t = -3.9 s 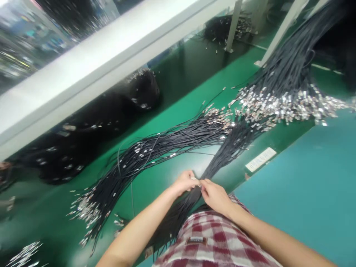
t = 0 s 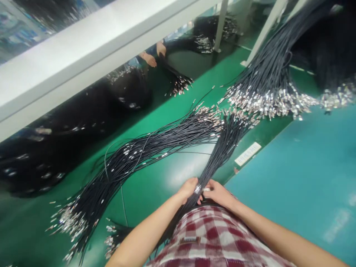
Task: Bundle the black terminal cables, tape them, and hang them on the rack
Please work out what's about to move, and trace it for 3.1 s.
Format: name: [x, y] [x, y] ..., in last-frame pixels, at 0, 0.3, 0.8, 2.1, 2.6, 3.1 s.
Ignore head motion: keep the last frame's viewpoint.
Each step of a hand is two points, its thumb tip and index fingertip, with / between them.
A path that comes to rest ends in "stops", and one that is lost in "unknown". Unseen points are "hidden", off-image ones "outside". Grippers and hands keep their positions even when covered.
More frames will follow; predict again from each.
thick bundle of black terminal cables: [198, 190] [197, 190] [199, 187] [200, 187] [191, 180] [198, 173]
small roll of tape: [207, 191] [203, 187] [195, 181] hidden hidden hidden
left hand: [201, 176]/[204, 185] [203, 185]/[203, 191] [200, 191]/[198, 181] [210, 183]/[202, 188] [201, 178]/[193, 183] [205, 180]/[210, 171]
right hand: [203, 195]/[203, 190] [203, 194]/[200, 186] [204, 178]/[202, 184] [205, 189]/[206, 193] [215, 177]/[214, 179] [200, 165]/[201, 166]

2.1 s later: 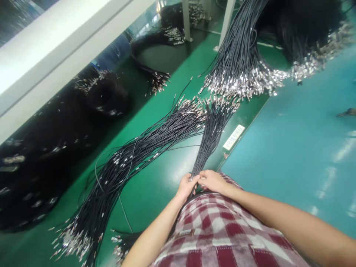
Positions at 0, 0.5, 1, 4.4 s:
thick bundle of black terminal cables: [193, 180] [182, 176] [185, 168] hidden
left hand: [201, 174]/[196, 180] [191, 171]/[185, 178] [192, 173]/[195, 164] [190, 203]/[189, 199]
right hand: [199, 181]/[200, 184] [206, 167]/[206, 169] [186, 160]/[187, 160] [220, 144]/[217, 142]

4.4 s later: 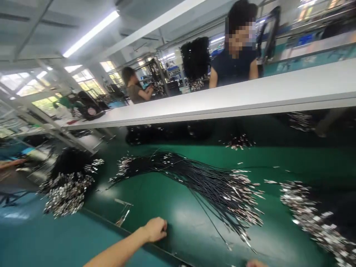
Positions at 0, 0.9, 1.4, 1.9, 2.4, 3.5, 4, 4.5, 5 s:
thin bunch of black terminal cables: hidden hidden [176, 199] [171, 202] [189, 212] [171, 221] [167, 218] [168, 225] [169, 227]
left hand: [163, 235]/[166, 232] [132, 166]/[132, 168] [139, 166]/[137, 167] [130, 161]/[132, 161] [208, 209]/[207, 212] [199, 209]/[199, 210] [192, 228]/[190, 230] [177, 231]/[174, 234] [172, 223]/[171, 227]
right hand: [234, 250]/[234, 244] [220, 187]/[217, 193] unknown

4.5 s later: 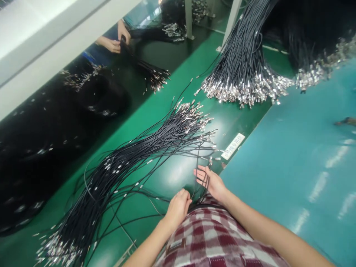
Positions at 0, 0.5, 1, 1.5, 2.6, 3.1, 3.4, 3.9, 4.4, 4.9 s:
thin bunch of black terminal cables: [181, 208] [183, 208] [184, 211] [178, 213] [180, 214] [175, 217] [178, 213] [179, 219] [180, 218] [180, 210]
left hand: [189, 199]/[190, 203] [181, 202]/[183, 205] [180, 212]/[182, 215] [182, 176]/[181, 180] [209, 194]/[210, 200] [162, 187]/[161, 186] [182, 169]/[183, 168] [186, 220]/[190, 224] [181, 220]/[182, 227] [186, 160]/[189, 160]
right hand: [205, 167]/[200, 167] [210, 169]/[204, 167] [217, 166]/[215, 174] [215, 168]/[219, 181] [212, 177]/[207, 181] [219, 168]/[218, 176] [213, 170]/[212, 173] [204, 167]/[197, 167] [209, 170]/[206, 174] [218, 172]/[225, 188]

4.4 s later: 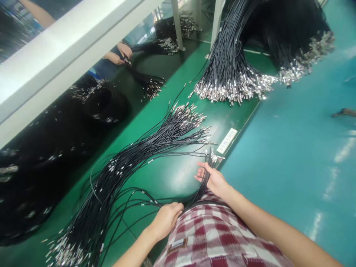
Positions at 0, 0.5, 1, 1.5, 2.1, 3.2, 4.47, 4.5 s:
thin bunch of black terminal cables: [179, 208] [179, 201] [179, 201] [180, 205] [177, 197] [181, 202] [176, 198] [175, 199]
left hand: [181, 211]/[182, 218] [184, 156]/[186, 156] [186, 180]/[184, 183] [188, 189]/[186, 192] [174, 153]/[171, 152] [193, 173]/[194, 180] [181, 161]/[181, 166] [177, 158]/[178, 163]
right hand: [204, 162]/[201, 166] [213, 164]/[220, 178] [206, 164]/[207, 169] [203, 163]/[199, 164] [209, 156]/[210, 168] [196, 166]/[200, 171] [205, 158]/[208, 172] [205, 158]/[208, 171]

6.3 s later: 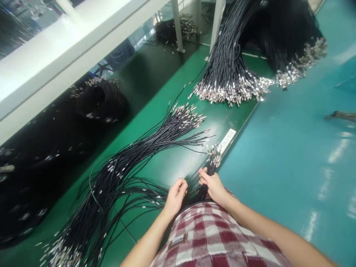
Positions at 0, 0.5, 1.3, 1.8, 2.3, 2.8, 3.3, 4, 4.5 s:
thin bunch of black terminal cables: [177, 200] [176, 202] [175, 198] [174, 198] [175, 199] [177, 195] [184, 195] [181, 196] [173, 195]
left hand: [187, 183]/[186, 190] [183, 197]/[187, 196] [166, 148]/[169, 145] [136, 154]/[139, 153] [182, 150]/[181, 152] [200, 182]/[201, 186] [184, 191]/[178, 198] [186, 183]/[188, 190] [208, 195]/[202, 185]
right hand: [199, 168]/[203, 173] [202, 164]/[205, 171] [211, 161]/[215, 172] [209, 162]/[215, 173] [210, 161]/[214, 173] [207, 164]/[207, 165] [209, 161]/[211, 166] [210, 162]/[207, 160] [209, 167]/[208, 180]

